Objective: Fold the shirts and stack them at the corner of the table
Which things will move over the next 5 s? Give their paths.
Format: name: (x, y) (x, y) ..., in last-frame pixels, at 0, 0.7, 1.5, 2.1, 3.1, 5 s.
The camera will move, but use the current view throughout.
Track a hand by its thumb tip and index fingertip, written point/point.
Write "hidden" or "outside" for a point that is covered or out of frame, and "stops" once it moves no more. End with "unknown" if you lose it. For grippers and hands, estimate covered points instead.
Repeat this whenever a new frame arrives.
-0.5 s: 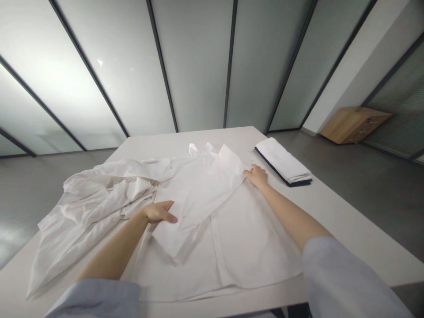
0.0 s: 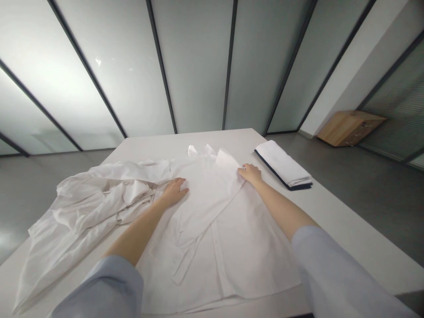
left hand: (186, 189)/(186, 181) (191, 192)/(189, 183) (192, 192)/(189, 183) (203, 187)/(194, 179) (200, 199)/(197, 187) unknown
right hand: (239, 169)/(242, 167) (235, 159)/(237, 154) (228, 171)/(232, 164) (226, 188)/(233, 180) (231, 188)/(234, 179) (234, 187)/(235, 180)

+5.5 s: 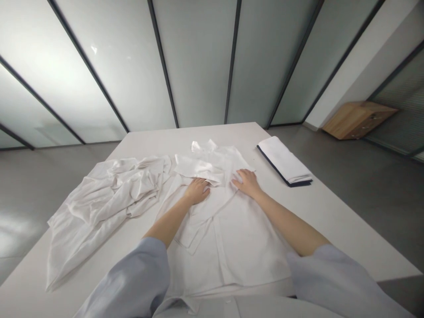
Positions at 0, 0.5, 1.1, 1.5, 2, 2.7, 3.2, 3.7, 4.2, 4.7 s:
left hand: (209, 190)/(210, 187) (209, 190)/(211, 186) (200, 190)/(204, 182) (186, 182)/(191, 178) (166, 179)/(170, 168) (174, 182)/(178, 178) (176, 162)/(172, 162) unknown
right hand: (232, 181)/(233, 173) (207, 169)/(206, 163) (263, 176)/(262, 168) (242, 175)/(239, 170) (255, 176)/(255, 178) (257, 192)/(254, 187) (251, 184)/(247, 183) (250, 186)/(247, 184) (247, 191)/(247, 184) (237, 176)/(240, 166)

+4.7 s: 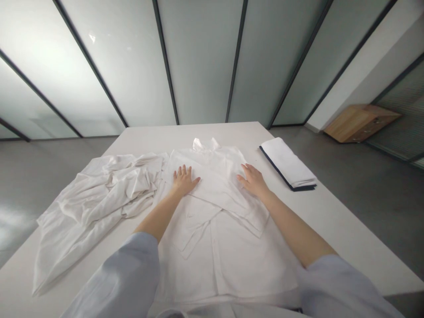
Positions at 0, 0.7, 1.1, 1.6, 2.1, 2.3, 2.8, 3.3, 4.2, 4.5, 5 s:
white button-up shirt: (215, 208) (213, 214) (213, 221) (212, 231) (211, 239) (212, 239) (213, 231) (212, 231) (212, 229) (211, 229) (212, 207)
left hand: (197, 178)/(188, 168) (198, 184)/(190, 173) (197, 175)/(190, 164) (194, 185)/(188, 174) (192, 167)/(188, 162) (194, 168)/(192, 165) (191, 160)/(193, 160) (188, 164)/(185, 162) (197, 174)/(194, 165) (204, 185)/(196, 174) (203, 169)/(197, 161)
right hand: (238, 177)/(242, 167) (234, 185)/(236, 176) (229, 176)/(232, 169) (226, 184)/(229, 174) (225, 165)/(225, 161) (220, 167)/(219, 166) (228, 157)/(224, 158) (223, 163)/(227, 159) (220, 164)/(225, 160) (226, 161)/(227, 157) (219, 183)/(225, 173)

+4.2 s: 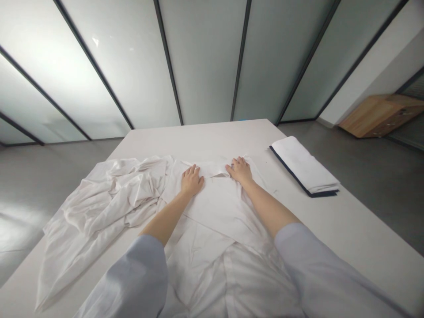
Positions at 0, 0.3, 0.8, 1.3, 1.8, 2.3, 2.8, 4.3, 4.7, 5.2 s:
white button-up shirt: (220, 237) (219, 237) (220, 213) (218, 188) (220, 180) stops
left hand: (203, 177)/(199, 168) (211, 189)/(202, 177) (209, 172)/(203, 163) (204, 193)/(196, 181) (202, 185)/(198, 178) (197, 194)/(197, 190) (197, 194)/(197, 190) (196, 194)/(196, 191) (196, 194)/(197, 191) (197, 196)/(196, 197)
right hand: (227, 166)/(232, 161) (234, 163)/(235, 158) (226, 187)/(232, 176) (226, 169)/(229, 161) (241, 194)/(240, 184) (244, 194)/(241, 186) (251, 194)/(250, 191) (252, 189)/(251, 193) (251, 189)/(250, 193) (245, 196)/(242, 197)

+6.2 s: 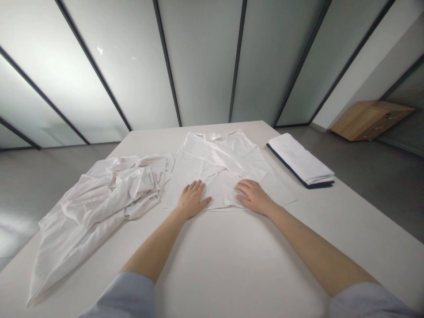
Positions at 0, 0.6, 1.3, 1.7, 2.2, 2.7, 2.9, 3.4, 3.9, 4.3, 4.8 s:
white button-up shirt: (219, 168) (220, 167) (219, 163) (220, 161) (222, 162) (225, 182) (224, 176) (221, 180) stops
left hand: (210, 199)/(205, 185) (215, 208)/(214, 196) (186, 190)/(193, 181) (173, 183)/(175, 173) (174, 173)/(173, 181) (149, 163)/(149, 164) (169, 148)/(169, 149) (172, 158)/(172, 158) (199, 165)/(195, 157) (200, 180)/(193, 173) (200, 180)/(194, 173)
right hand: (236, 196)/(234, 191) (230, 210)/(230, 197) (257, 188)/(247, 179) (271, 181)/(265, 170) (274, 177)/(267, 178) (310, 160)/(307, 159) (281, 141)/(279, 141) (268, 152)/(263, 155) (237, 160)/(238, 152) (241, 177)/(242, 171) (242, 177)/(242, 171)

